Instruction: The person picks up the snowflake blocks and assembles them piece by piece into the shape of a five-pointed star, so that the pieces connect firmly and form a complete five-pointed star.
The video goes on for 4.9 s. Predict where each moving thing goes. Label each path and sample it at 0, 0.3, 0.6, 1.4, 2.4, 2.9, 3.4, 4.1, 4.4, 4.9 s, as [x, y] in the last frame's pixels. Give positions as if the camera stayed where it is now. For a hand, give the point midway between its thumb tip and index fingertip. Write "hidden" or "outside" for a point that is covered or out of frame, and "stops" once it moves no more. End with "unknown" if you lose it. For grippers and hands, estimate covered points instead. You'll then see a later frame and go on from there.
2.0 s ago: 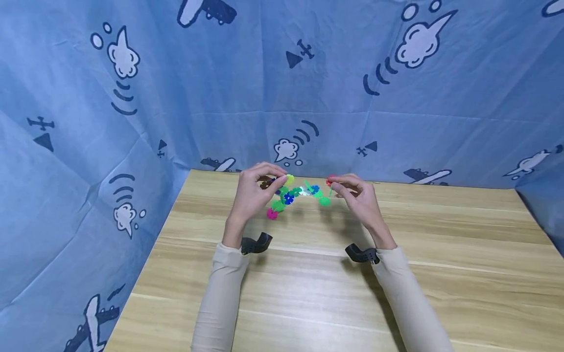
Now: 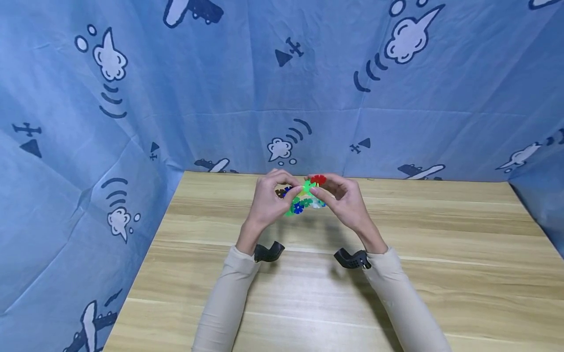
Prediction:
multicolored snowflake block assembly: [300, 202] [300, 201] [300, 199] [299, 197] [301, 197] [302, 197] [302, 201] [305, 205] [305, 206] [312, 203]

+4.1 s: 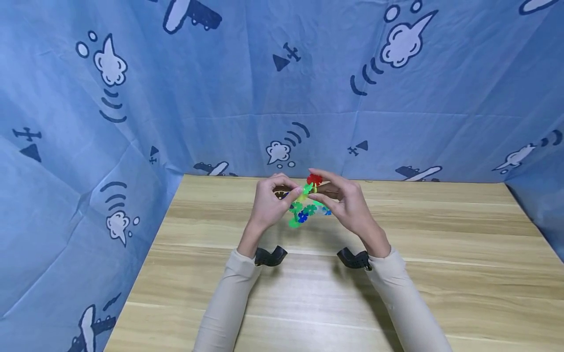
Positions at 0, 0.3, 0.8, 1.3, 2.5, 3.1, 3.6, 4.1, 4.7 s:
multicolored snowflake block assembly: [303, 207] [304, 208] [311, 206] [308, 204] [293, 198] [293, 198] [294, 199] [296, 200] [298, 201]
red, yellow and green snowflake block cluster: [313, 183] [314, 182] [308, 185] [303, 190] [282, 175] [281, 174] [283, 175] [285, 175] [287, 176]
green snowflake block: hidden hidden hidden hidden [318, 202] [320, 202] [323, 206] [324, 207] [333, 183]
left hand: [311, 190] [311, 189] [317, 182] [317, 191] [297, 178] stops
right hand: [319, 184] [320, 185] [320, 185] [315, 188] [330, 196] [329, 203] [332, 206] [333, 208] [342, 187]

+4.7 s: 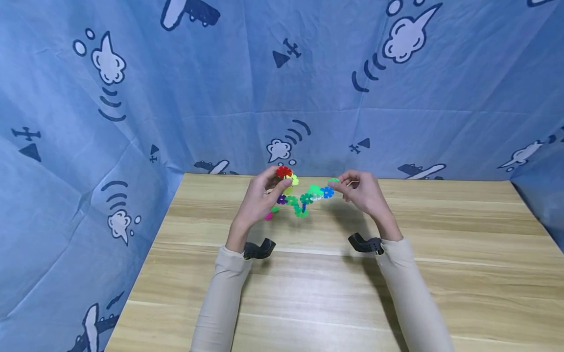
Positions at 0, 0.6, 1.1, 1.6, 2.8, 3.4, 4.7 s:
multicolored snowflake block assembly: [299, 199] [307, 201] [309, 200] stops
green snowflake block: [334, 181] [321, 178] [313, 185] stops
left hand: [301, 179] [310, 181] [312, 179] [313, 181] [314, 186] [314, 179] [312, 170]
right hand: [343, 186] [333, 181] [325, 189] stops

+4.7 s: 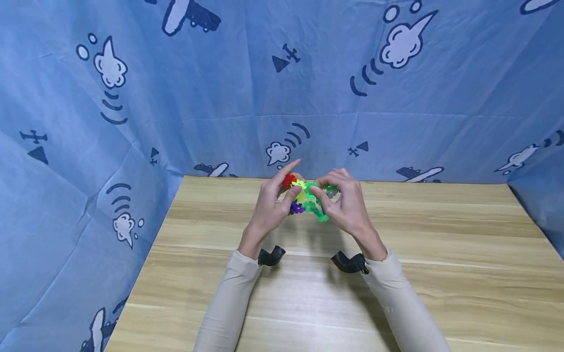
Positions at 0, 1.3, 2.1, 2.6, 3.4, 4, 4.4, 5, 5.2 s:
left hand: [311, 173] [311, 174] [312, 175] [312, 175] [314, 175] [315, 176] [318, 179] [320, 188] [320, 187]

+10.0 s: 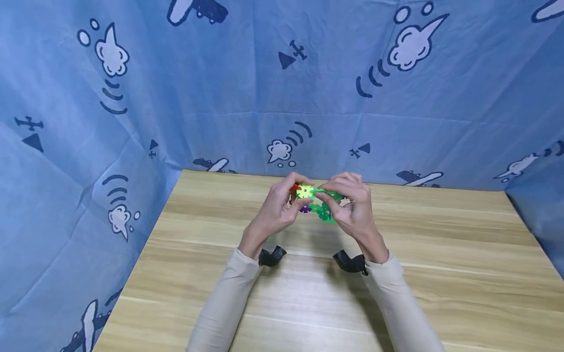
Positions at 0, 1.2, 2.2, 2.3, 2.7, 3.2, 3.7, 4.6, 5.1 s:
multicolored snowflake block assembly: [316, 203] [316, 204] [308, 200] [306, 201] [277, 192] [271, 189] [273, 190] [284, 195] [285, 196]
red, yellow and green snowflake block cluster: [300, 191] [301, 191] [289, 191] [287, 191] [254, 181] [250, 179] [251, 179] [263, 182] [265, 183]
green snowflake block: [317, 191] [318, 191] [305, 187] [304, 186] [271, 174] [267, 172] [269, 171] [282, 177] [284, 178]
pink and green snowflake block pair: hidden hidden hidden hidden [265, 214] [265, 214] [271, 212] [326, 176] [334, 186]
left hand: [323, 193] [323, 193] [318, 192] [315, 191] [284, 179] [279, 174] [280, 174] [292, 182] [294, 183]
right hand: [325, 194] [324, 195] [321, 190] [321, 188] [323, 169] [277, 208] [280, 208] [338, 174] [341, 177]

